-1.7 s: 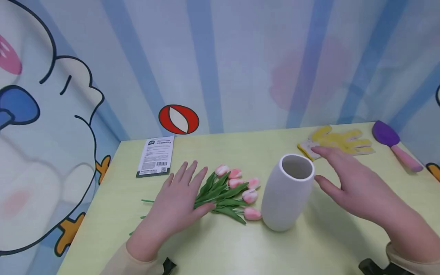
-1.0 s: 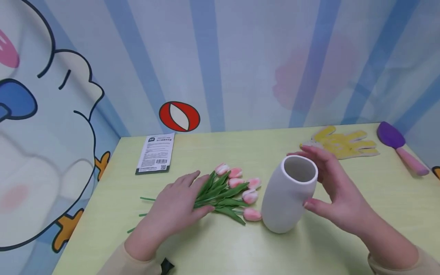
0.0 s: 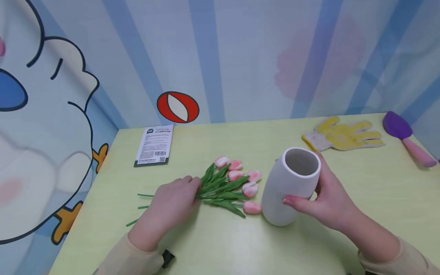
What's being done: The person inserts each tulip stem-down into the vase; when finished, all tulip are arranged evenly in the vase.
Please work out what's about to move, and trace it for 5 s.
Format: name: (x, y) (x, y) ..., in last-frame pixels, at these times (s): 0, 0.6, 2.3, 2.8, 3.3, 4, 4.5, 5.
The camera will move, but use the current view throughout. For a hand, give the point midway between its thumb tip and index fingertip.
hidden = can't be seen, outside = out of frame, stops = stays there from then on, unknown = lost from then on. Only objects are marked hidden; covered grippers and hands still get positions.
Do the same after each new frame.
pink tulip with green stem: (217, 191) (216, 192) (213, 178) (213, 176) (215, 167) (223, 155) (229, 156) (234, 144)
left hand: (199, 192) (195, 196) (204, 186) (203, 183) (202, 180) (209, 177) (215, 178) (224, 173)
right hand: (283, 173) (282, 173) (283, 183) unknown

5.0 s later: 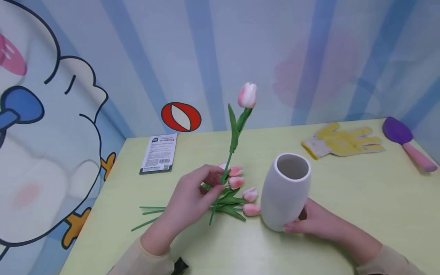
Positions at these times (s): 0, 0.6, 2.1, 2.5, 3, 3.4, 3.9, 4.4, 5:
pink tulip with green stem: (232, 150) (218, 141) (208, 138) (206, 132) (198, 130) (182, 135) (175, 119) (179, 111) (178, 98)
left hand: (224, 178) (222, 170) (226, 170) (229, 166) (229, 163) (223, 162) (228, 152) (235, 146) (236, 136)

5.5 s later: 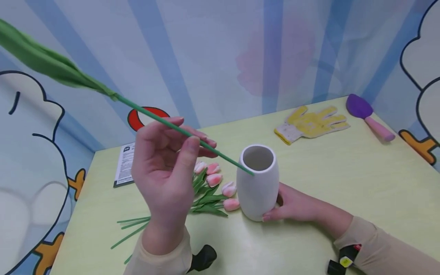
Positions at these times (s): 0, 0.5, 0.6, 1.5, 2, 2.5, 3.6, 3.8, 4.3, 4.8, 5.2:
pink tulip with green stem: (115, 96) (104, 98) (104, 101) (146, 99) (168, 99) (197, 100) (213, 113) (222, 129) (228, 135) (234, 137) (232, 141)
left hand: (191, 130) (187, 128) (187, 128) (210, 134) (220, 136) (233, 141) (240, 147) (240, 147) (241, 150) (242, 151) (241, 145)

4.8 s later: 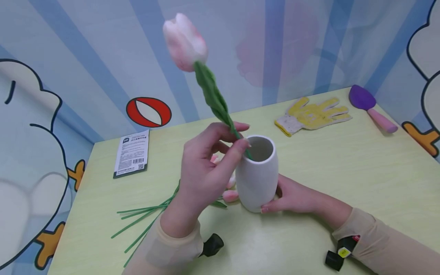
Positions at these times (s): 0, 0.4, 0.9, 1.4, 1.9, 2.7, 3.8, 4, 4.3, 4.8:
pink tulip with green stem: (232, 128) (231, 132) (233, 134) (236, 134) (240, 137) (246, 140) (252, 142) (253, 140) (252, 140) (258, 144)
left hand: (241, 142) (240, 136) (240, 139) (240, 138) (240, 138) (245, 141) (248, 141) (248, 139) (248, 137) (247, 134)

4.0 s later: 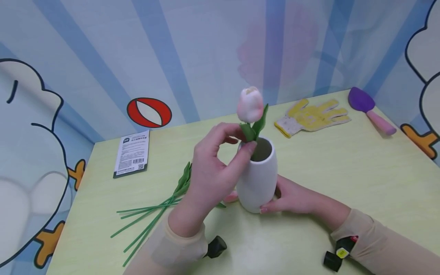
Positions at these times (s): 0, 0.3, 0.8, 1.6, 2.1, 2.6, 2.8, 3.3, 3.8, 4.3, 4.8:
pink tulip with green stem: (220, 205) (220, 205) (220, 205) (220, 205) (220, 205) (220, 205) (220, 205) (220, 205) (220, 205) (220, 205) (196, 198)
left hand: (248, 139) (247, 137) (246, 134) (234, 133) (222, 142) (221, 157) (223, 160) (212, 171) (203, 181) (195, 191) (192, 198)

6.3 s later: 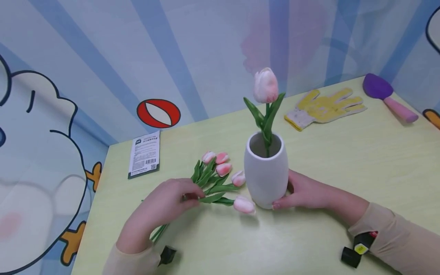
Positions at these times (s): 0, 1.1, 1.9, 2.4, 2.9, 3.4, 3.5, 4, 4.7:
pink tulip with green stem: (197, 200) (175, 172) (146, 160) (122, 164) (121, 170) (102, 161) (104, 159) (107, 144) (135, 130)
left hand: (203, 197) (183, 172) (159, 153) (142, 154) (140, 158) (122, 151) (121, 150) (119, 138) (149, 128)

